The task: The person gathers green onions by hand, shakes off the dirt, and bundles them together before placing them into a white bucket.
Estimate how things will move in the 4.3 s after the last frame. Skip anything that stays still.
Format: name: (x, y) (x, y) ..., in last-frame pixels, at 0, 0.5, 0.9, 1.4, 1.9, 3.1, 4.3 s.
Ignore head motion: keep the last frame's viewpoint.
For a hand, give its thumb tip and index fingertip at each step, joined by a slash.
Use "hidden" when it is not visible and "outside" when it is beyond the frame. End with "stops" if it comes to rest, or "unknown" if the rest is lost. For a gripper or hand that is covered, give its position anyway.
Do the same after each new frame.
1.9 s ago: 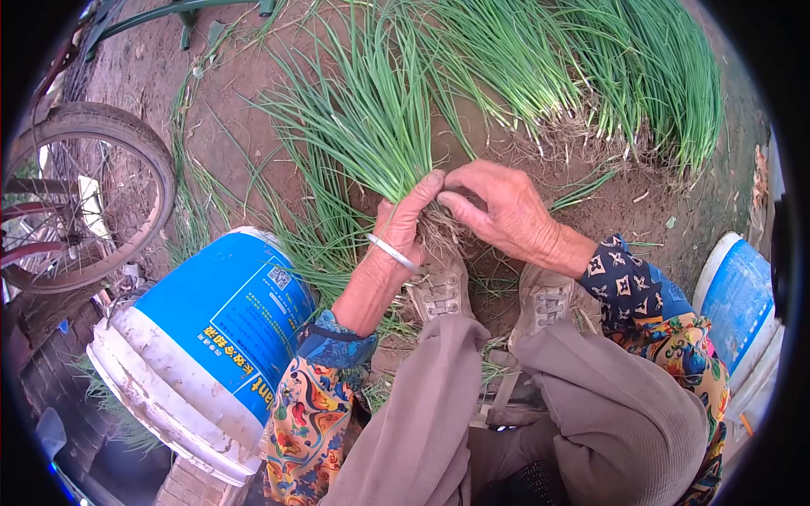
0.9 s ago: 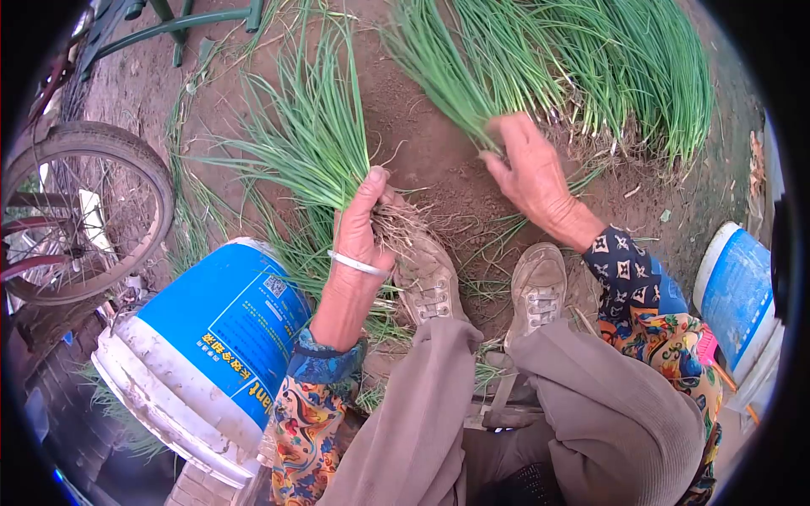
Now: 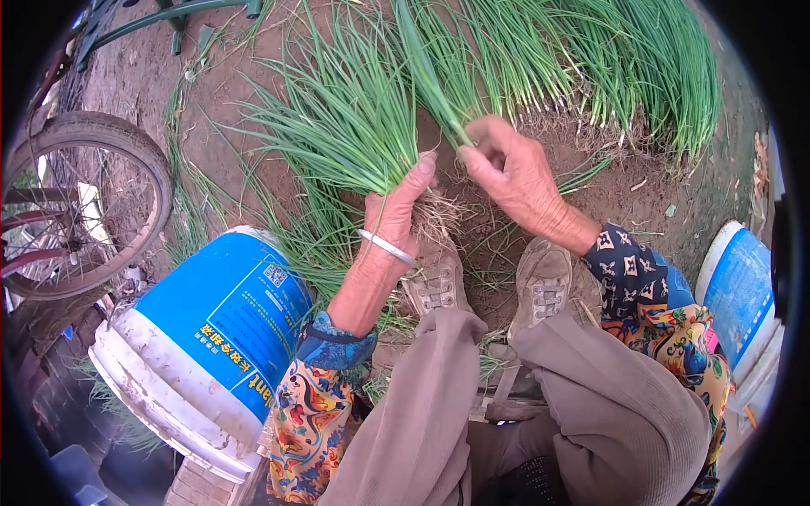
large bunch of green onions: (367, 137) (317, 130) (301, 138) (375, 138) (305, 141) (294, 141) (338, 144)
handful of green onions: (445, 82) (446, 89) (441, 86) (457, 89) (440, 87) (413, 120) (431, 117)
left hand: (424, 163)/(424, 158) (368, 145)/(369, 144) (354, 148)/(358, 147) (436, 183)/(426, 172) (363, 159)/(364, 159) (349, 161)/(349, 161) (398, 172)/(401, 169)
right hand: (469, 152)/(473, 141) (450, 211)/(456, 208) (466, 164)/(477, 150) (444, 201)/(451, 197) (455, 171)/(466, 154) (447, 240)/(433, 222) (473, 186)/(478, 178)

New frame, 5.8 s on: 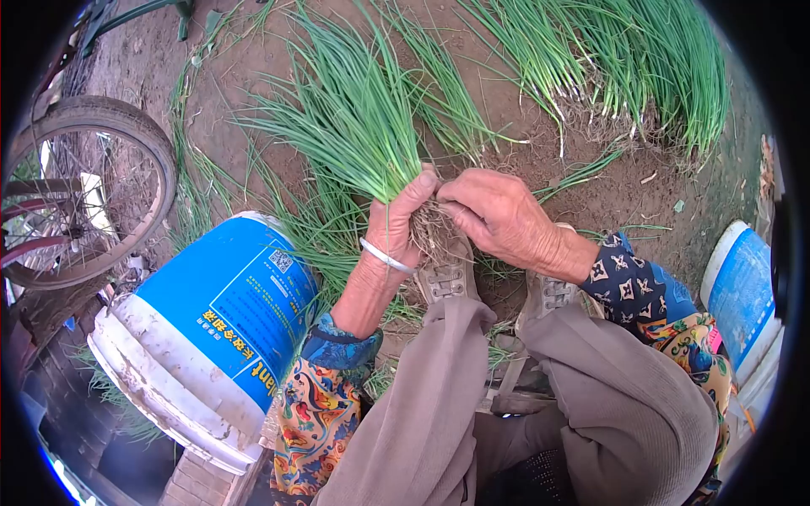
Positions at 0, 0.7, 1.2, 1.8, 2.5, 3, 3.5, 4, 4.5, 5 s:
large bunch of green onions: (364, 133) (307, 110) (312, 132) (384, 126) (360, 122) (346, 124) (386, 123) (362, 123) (379, 124) (370, 123)
thin sprig of green onions: hidden hidden hidden (521, 51) (493, 72) (460, 95) stops
left hand: (423, 174)/(421, 163) (372, 142)/(373, 133) (376, 172)/(374, 168) (456, 173)/(449, 166) (424, 168)/(423, 164) (411, 167)/(414, 162) (443, 168)/(445, 162) (427, 166)/(429, 163) (444, 169)/(448, 167) (439, 172)/(440, 171)
right hand: (460, 200)/(455, 185) (448, 202)/(434, 181) (543, 116)/(547, 106) (473, 179)/(475, 174) (518, 114)/(513, 111) (555, 92)/(563, 89) (474, 183)/(477, 171) (569, 95)/(571, 90) (540, 112)/(541, 107) (566, 85)/(563, 86)

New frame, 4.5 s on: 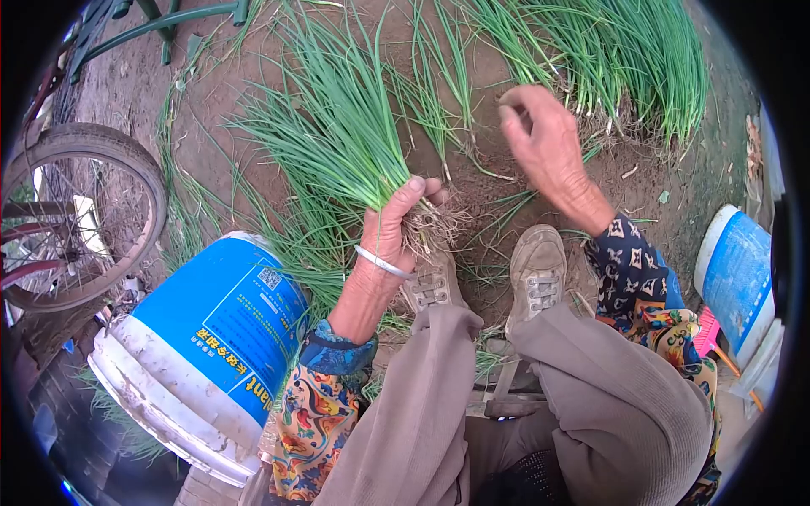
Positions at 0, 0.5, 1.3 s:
small clump of green onions: (521, 48) (508, 41) (506, 55)
right hand: (509, 117)/(511, 111) (534, 86)/(532, 88) (517, 103)/(510, 108)

